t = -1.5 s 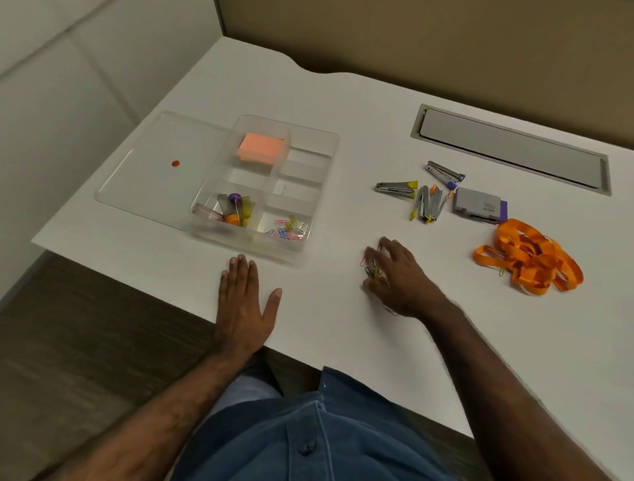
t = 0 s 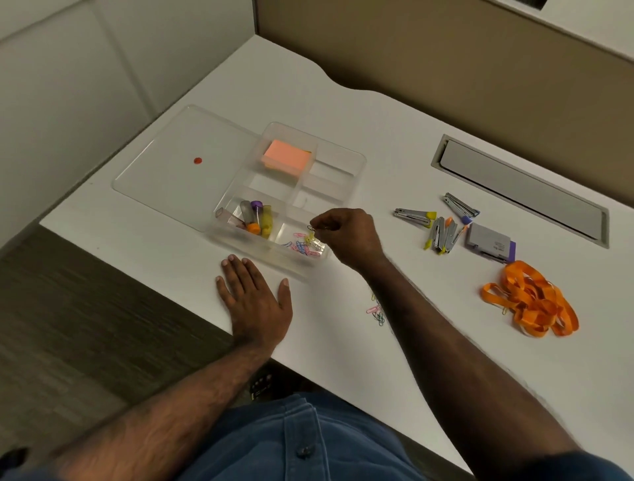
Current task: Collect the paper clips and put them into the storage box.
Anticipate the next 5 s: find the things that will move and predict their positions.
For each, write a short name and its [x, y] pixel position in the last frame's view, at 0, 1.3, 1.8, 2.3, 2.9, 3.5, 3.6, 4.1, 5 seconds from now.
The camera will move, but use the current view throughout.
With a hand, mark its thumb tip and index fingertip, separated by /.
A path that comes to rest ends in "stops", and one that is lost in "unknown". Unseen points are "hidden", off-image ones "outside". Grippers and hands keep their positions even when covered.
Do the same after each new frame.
bunch of colored paper clips: hidden [389, 300] [389, 300] [389, 300] [377, 303] [390, 303] [395, 295] [330, 235] hidden
right hand: [321, 234]/[314, 224] [375, 312]/[418, 302] [407, 343]/[436, 326] [401, 310]/[396, 316] [397, 333]/[382, 303] [396, 302]/[393, 296] [398, 298]/[398, 289] [332, 240]/[330, 229] [357, 318]/[361, 289]

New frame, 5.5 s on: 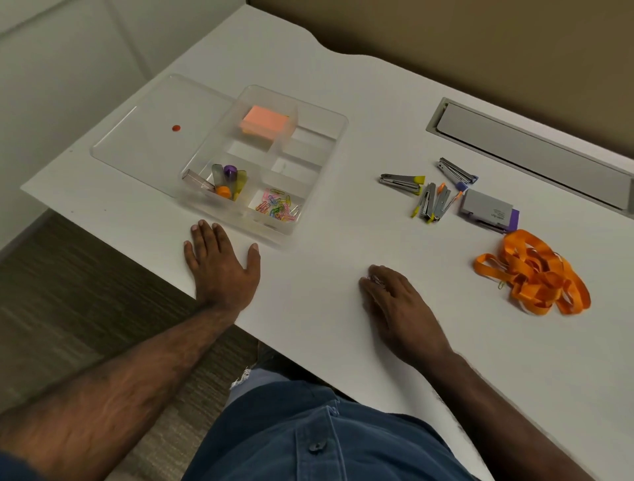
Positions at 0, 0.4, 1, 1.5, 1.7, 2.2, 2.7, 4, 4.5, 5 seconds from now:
bunch of colored paper clips: hidden [367, 286] [364, 246] [277, 193] [285, 190] hidden hidden hidden hidden hidden
few colored paper clips: hidden hidden [372, 294] [372, 294] [372, 294] [372, 294] [372, 294] [357, 282] [349, 283] [323, 210]
right hand: [375, 301]/[369, 280] [388, 301]/[373, 304] [365, 246]/[363, 236] [285, 190]/[281, 184] [293, 190]/[282, 183] [302, 201]/[289, 189] [376, 288]/[383, 255] [381, 318]/[356, 289] [365, 286]/[354, 286] [327, 217]/[329, 210]

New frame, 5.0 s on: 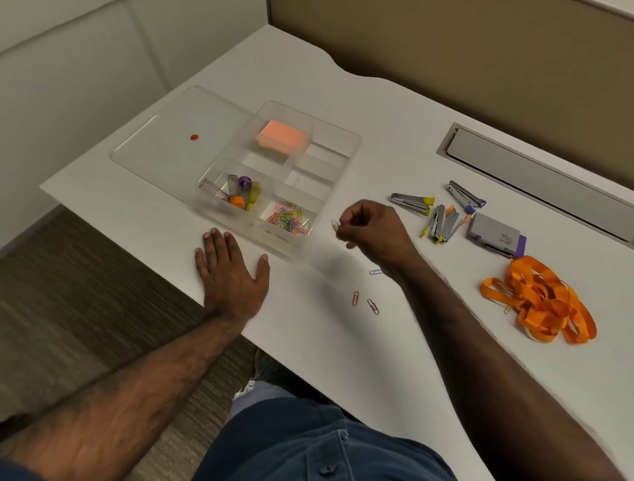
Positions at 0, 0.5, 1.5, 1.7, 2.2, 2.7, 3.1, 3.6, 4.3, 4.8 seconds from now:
red paper clip: [356, 299] [356, 299] [356, 299] [356, 299] [356, 299] [356, 299] [356, 299] [356, 299] [351, 307] [328, 260]
dark red paper clip: [373, 306] [373, 306] [373, 308] [373, 308] [366, 297] [297, 203] hidden hidden hidden hidden
right hand: [339, 234]/[342, 227] [314, 200]/[312, 194] [383, 316]/[373, 316] [385, 314]/[373, 309] [369, 299]/[370, 296] [306, 209]/[299, 205] [322, 211]/[313, 206] [359, 298]/[352, 291] [352, 304]/[359, 304] [350, 304]/[356, 302]

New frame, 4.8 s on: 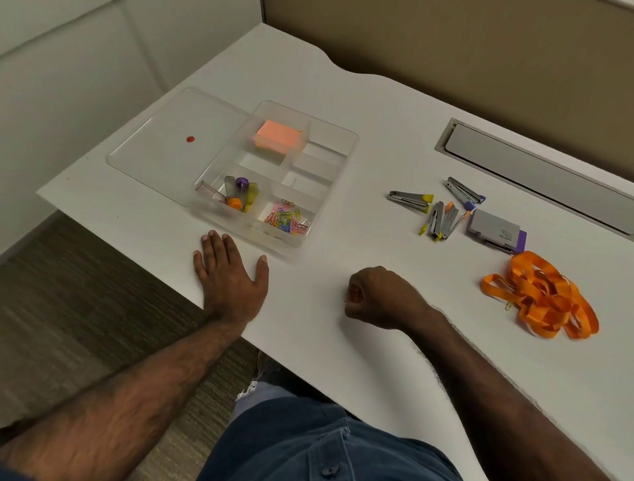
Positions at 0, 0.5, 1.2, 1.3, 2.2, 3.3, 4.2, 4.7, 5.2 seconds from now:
red paper clip: [327, 260] [300, 208] hidden hidden hidden hidden hidden hidden hidden
left hand: [259, 258]/[219, 239] [260, 258]/[219, 239] [251, 258]/[210, 240] [256, 258]/[214, 239] [259, 259]/[219, 239] [260, 258]/[220, 239] [259, 258]/[219, 240] [271, 271]/[242, 251] [388, 316]/[384, 289]
right hand: [350, 304]/[356, 302] [310, 208]/[301, 205] [363, 286]/[359, 283] [376, 304]/[373, 299] [387, 319]/[387, 322] [309, 204]/[312, 209] [336, 205]/[337, 213] [378, 268]/[378, 266] [434, 286]/[439, 277]

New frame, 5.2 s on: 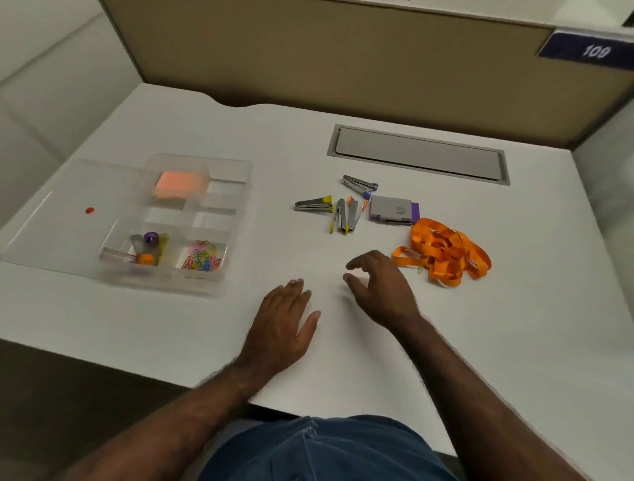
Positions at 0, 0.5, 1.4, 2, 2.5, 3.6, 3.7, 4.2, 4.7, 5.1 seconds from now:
orange ribbon: [444, 252] [438, 246] [465, 244] stops
yellow paper clip: [420, 269] [420, 269] [421, 269] [401, 269] hidden [360, 280] [358, 281] [349, 280] [236, 233] hidden
left hand: [317, 315]/[308, 292] [381, 290]/[384, 260] [363, 286]/[363, 256] [310, 278]/[304, 251] [310, 278]/[304, 250] [309, 277]/[303, 250] [308, 277]/[303, 250] [309, 277]/[303, 250] [302, 281]/[297, 264] [287, 295]/[287, 277]
right hand: [347, 274]/[351, 265] [426, 263]/[452, 241] [429, 265]/[437, 265] [402, 270]/[411, 276] [370, 278]/[379, 277] [359, 279]/[370, 281] [357, 281]/[368, 283] [345, 283]/[351, 282] [237, 231]/[228, 225] [214, 231]/[211, 229]

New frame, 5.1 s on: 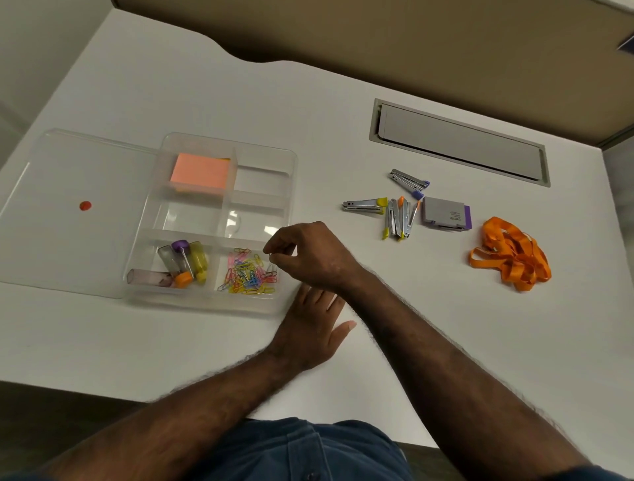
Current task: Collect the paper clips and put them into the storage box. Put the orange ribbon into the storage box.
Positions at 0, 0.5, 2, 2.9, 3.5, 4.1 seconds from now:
orange ribbon: [511, 253] [511, 253] [511, 252] [450, 215] [294, 210] [187, 201]
left hand: [352, 319]/[342, 291] [342, 329]/[333, 294] [504, 245]/[507, 241] [472, 212]/[448, 195] [287, 195]/[279, 187] [160, 152]/[190, 183]
right hand: [276, 254]/[268, 248] [295, 249]/[289, 242] [534, 268]/[526, 254] [456, 227]/[458, 211] [276, 241]/[308, 186] [189, 215]/[189, 198]

